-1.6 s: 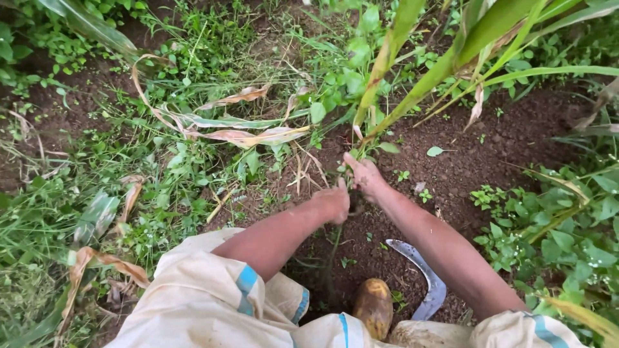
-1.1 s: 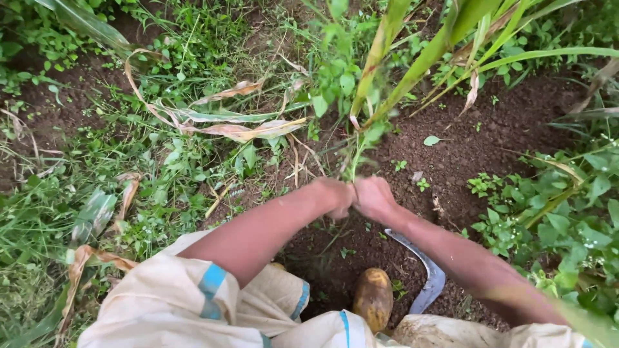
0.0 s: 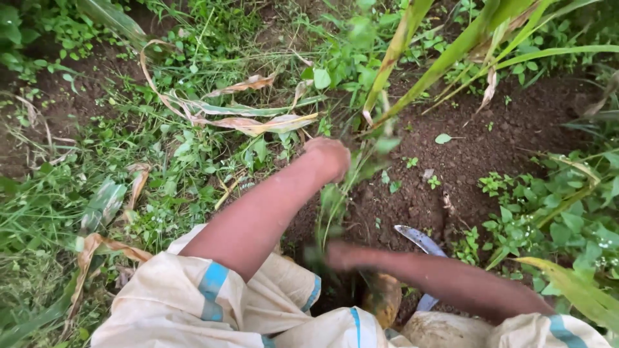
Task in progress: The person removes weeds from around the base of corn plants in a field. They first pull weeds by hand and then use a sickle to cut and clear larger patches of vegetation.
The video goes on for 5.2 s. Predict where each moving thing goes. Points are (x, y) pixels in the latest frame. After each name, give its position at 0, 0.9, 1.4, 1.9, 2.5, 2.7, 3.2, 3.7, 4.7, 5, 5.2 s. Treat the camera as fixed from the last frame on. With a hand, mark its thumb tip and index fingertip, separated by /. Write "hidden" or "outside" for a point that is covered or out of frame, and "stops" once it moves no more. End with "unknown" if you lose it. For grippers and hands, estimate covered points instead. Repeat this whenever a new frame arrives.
long-stemmed green weed bunch: (337, 198) (199, 32) hidden hidden hidden hidden hidden hidden hidden hidden hidden
left hand: (328, 173)/(329, 169) (297, 16)/outside (340, 102)/(327, 92) (406, 168)/(411, 161) (445, 219)/(448, 209) (447, 227)/(447, 225) (449, 216)/(443, 218) (460, 216)/(461, 218) (319, 189)/(318, 182) (293, 180)/(298, 161) (331, 197)/(336, 180)
right hand: (319, 260)/(325, 267) (293, 120)/(291, 124) (362, 147)/(350, 138) (397, 200)/(402, 196) (494, 280)/(483, 277) (497, 299)/(497, 304) (492, 297)/(481, 277) (479, 277)/(470, 265) (379, 178)/(378, 177) (367, 173)/(365, 172) (381, 176)/(379, 176)

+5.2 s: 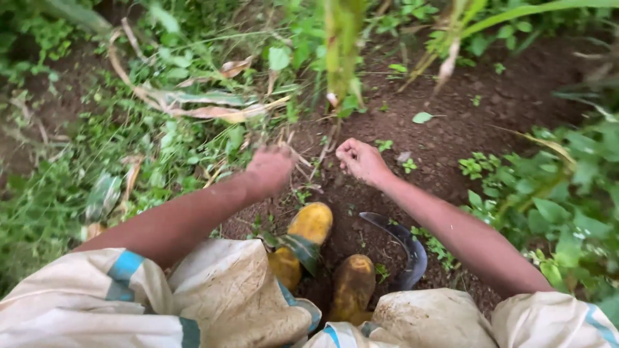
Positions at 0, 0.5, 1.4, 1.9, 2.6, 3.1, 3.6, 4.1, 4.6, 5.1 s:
small green weed sprigs: (437, 247) (437, 247) (437, 247) (427, 228) (431, 228) (426, 224) (420, 221) (463, 226) (428, 223) (424, 214)
left hand: (287, 180)/(294, 162) (382, 193)/(385, 185) (404, 221)/(415, 208) (404, 219)/(411, 208) (404, 218)/(408, 207) (400, 216)/(405, 206) stops
right hand: (339, 156)/(338, 155) (423, 183)/(425, 187) (440, 250)/(447, 244) (437, 250)/(440, 237) (459, 223)/(463, 224) (436, 242)/(435, 226) (419, 237)/(430, 220) (454, 226)/(455, 237) (422, 233)/(432, 232) (423, 223)/(435, 216)

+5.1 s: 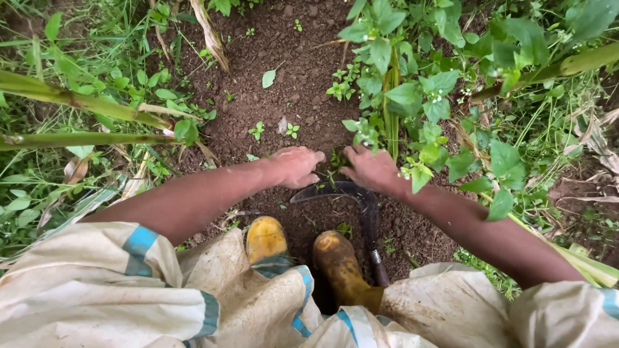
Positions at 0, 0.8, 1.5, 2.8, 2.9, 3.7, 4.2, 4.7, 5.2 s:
small green weed sprigs: (337, 162) (345, 163) (321, 163) (248, 135) (245, 141) (345, 90) (297, 129) (257, 131) (297, 168)
left hand: (314, 182)/(315, 168) (311, 182)/(312, 167) (294, 172)/(293, 164) (252, 195)/(243, 191) (253, 197)/(244, 192) (281, 176)/(274, 168) (287, 175)/(280, 164) (271, 189)/(260, 184) (288, 181)/(276, 174)
right hand: (342, 171)/(348, 155) (354, 159)/(360, 162) (340, 178)/(339, 170) (264, 142)/(258, 128) (265, 144)/(257, 133) (348, 103)/(354, 96) (304, 141)/(308, 123) (266, 142)/(266, 125) (308, 173)/(303, 161)

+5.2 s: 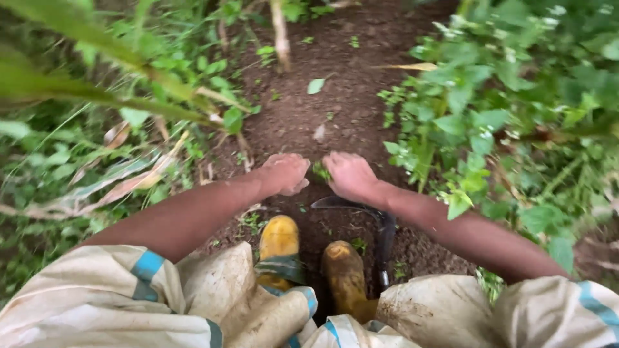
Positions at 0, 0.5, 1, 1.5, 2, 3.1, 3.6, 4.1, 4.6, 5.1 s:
leafy white-flowered weed bunch: (455, 111) (499, 115) (513, 117) (490, 161) (533, 129) (523, 151) (516, 145) (546, 126) (505, 151) (502, 128)
left hand: (310, 182)/(300, 173) (349, 182)/(346, 170) (345, 182)/(343, 169) (348, 181)/(347, 168) (343, 188)/(339, 178) unknown
right hand: (331, 178)/(328, 166) (427, 165)/(427, 150) (431, 158)/(431, 155) (407, 211)/(420, 214) (453, 153)/(452, 143) (460, 192)/(464, 187) (455, 195)/(467, 202) (463, 168)/(488, 188) (444, 199)/(453, 207) (459, 167)/(465, 179)

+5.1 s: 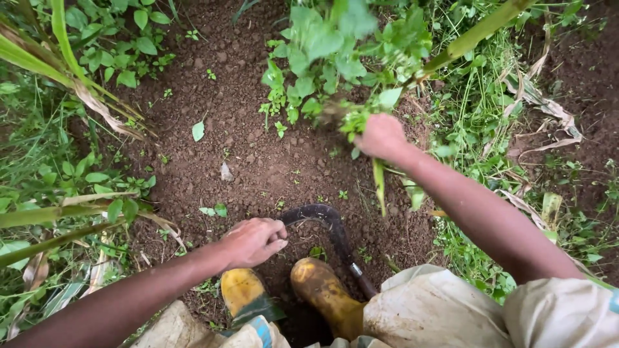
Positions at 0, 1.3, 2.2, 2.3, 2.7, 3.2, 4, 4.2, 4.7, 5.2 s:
leafy white-flowered weed bunch: (358, 97) (356, 106) (395, 131) (410, 122) (422, 118) hidden hidden hidden hidden hidden
broad-leaved weed and grass bunch: (302, 68) (302, 68) (302, 68) (302, 68) (302, 68) (302, 68) (367, 62) (364, 64) (384, 106) (393, 108)
left hand: (280, 243)/(280, 241) (278, 239)/(278, 236) (306, 219)/(307, 215) (313, 215)/(313, 210) (310, 201)/(311, 192) (289, 191)/(289, 177) (264, 196)/(265, 185) (263, 198)/(264, 186) (270, 196)/(271, 185) (277, 200)/(278, 190)
right hand: (360, 138)/(371, 146) (353, 120)/(347, 122) (395, 153)/(403, 148) (413, 150)/(421, 148) (421, 149)/(425, 139) (342, 125)/(334, 114) (331, 106)/(335, 102) (323, 108)/(330, 117) (347, 143)/(355, 147) (352, 163)/(365, 143)

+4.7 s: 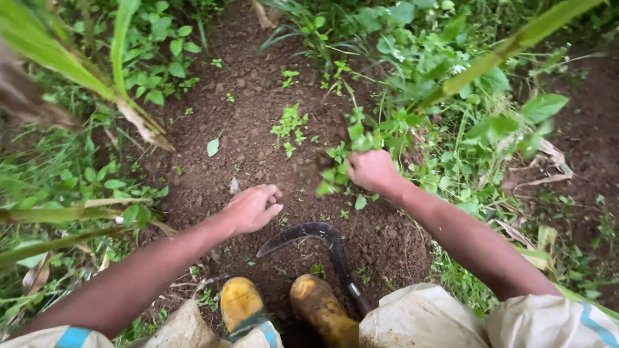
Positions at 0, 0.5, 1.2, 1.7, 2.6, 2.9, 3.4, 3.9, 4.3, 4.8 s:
broad-leaved weed and grass bunch: (387, 130) (395, 133) (359, 163) (397, 139) (348, 143) (319, 150) (334, 162) (314, 167) (318, 170) (319, 135)
right hand: (351, 164)/(358, 168) (355, 183)/(368, 166) (331, 199)/(334, 204) (380, 155)/(395, 172) (368, 158)/(360, 162) (325, 195)/(326, 173) (364, 152)/(373, 165) (318, 197)/(331, 177) (337, 194)/(332, 182) (343, 158)/(334, 151)

